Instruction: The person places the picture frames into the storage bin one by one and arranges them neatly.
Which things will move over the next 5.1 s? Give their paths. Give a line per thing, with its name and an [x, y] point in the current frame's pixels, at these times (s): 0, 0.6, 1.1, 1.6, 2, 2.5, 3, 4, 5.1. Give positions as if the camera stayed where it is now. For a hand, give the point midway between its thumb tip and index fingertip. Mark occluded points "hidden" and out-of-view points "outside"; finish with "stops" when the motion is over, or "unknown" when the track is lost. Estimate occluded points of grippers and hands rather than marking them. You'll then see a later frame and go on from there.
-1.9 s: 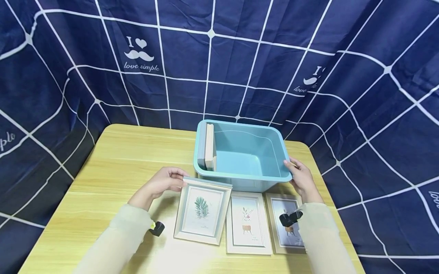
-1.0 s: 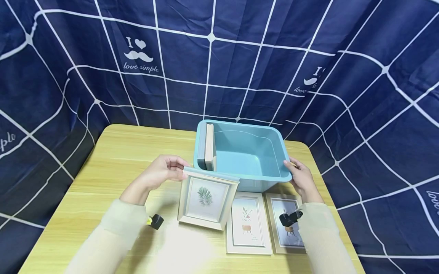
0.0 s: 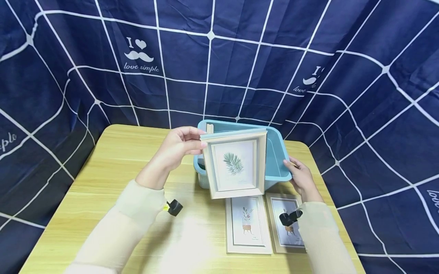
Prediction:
blue-edged picture frame with green leaf print: [235, 164] [244, 136] [241, 132] [233, 135] [230, 140] [228, 145] [227, 146] [218, 146] [218, 146]
left hand: [212, 140] [219, 122] [222, 127] [223, 137] [223, 146] [226, 153] [226, 154] [227, 158] [221, 153]

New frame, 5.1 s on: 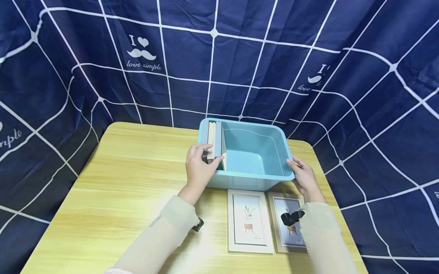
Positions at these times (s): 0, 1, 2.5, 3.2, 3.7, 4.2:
left hand: [224, 152] [203, 143] [204, 153] stops
right hand: [296, 158] [296, 158] [297, 157] [309, 162] [305, 176] [293, 191]

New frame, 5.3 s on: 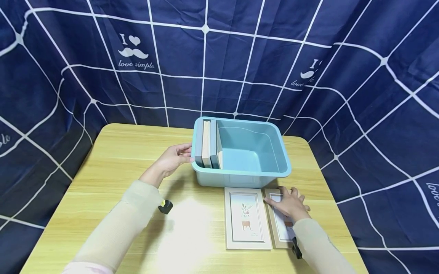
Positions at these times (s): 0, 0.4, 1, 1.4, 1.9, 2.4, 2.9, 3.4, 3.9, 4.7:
light wood picture frame with potted plant print: [287, 218] [287, 218] [287, 219] [287, 218] [287, 217] [293, 215] [299, 212] [302, 202] [315, 186] [333, 151]
right hand: [281, 194] [281, 194] [280, 195] [280, 194] [284, 191] [290, 188] [298, 189] [306, 190] [322, 181] [341, 153]

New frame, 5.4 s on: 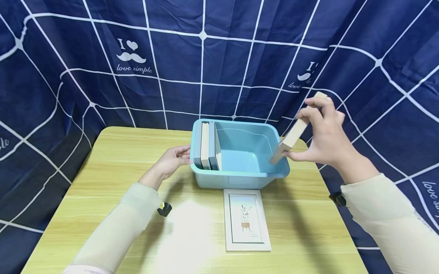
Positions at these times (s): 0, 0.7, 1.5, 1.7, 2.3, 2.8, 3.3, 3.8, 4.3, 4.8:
light wood picture frame with potted plant print: [296, 131] [253, 146] [233, 154] [229, 154] [222, 154] [217, 155] [216, 153] stops
right hand: [300, 136] [256, 150] [234, 159] [231, 161] [225, 161] [220, 162] stops

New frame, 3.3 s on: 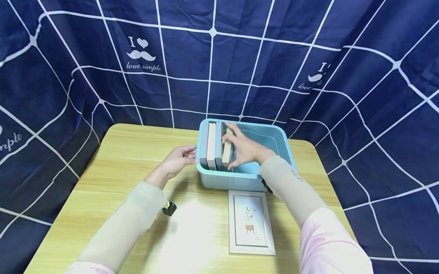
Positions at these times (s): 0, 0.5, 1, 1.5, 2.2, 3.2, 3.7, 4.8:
right hand: [232, 156] [232, 156] [229, 155] [231, 154] [239, 142] [259, 163] [258, 191] [249, 200]

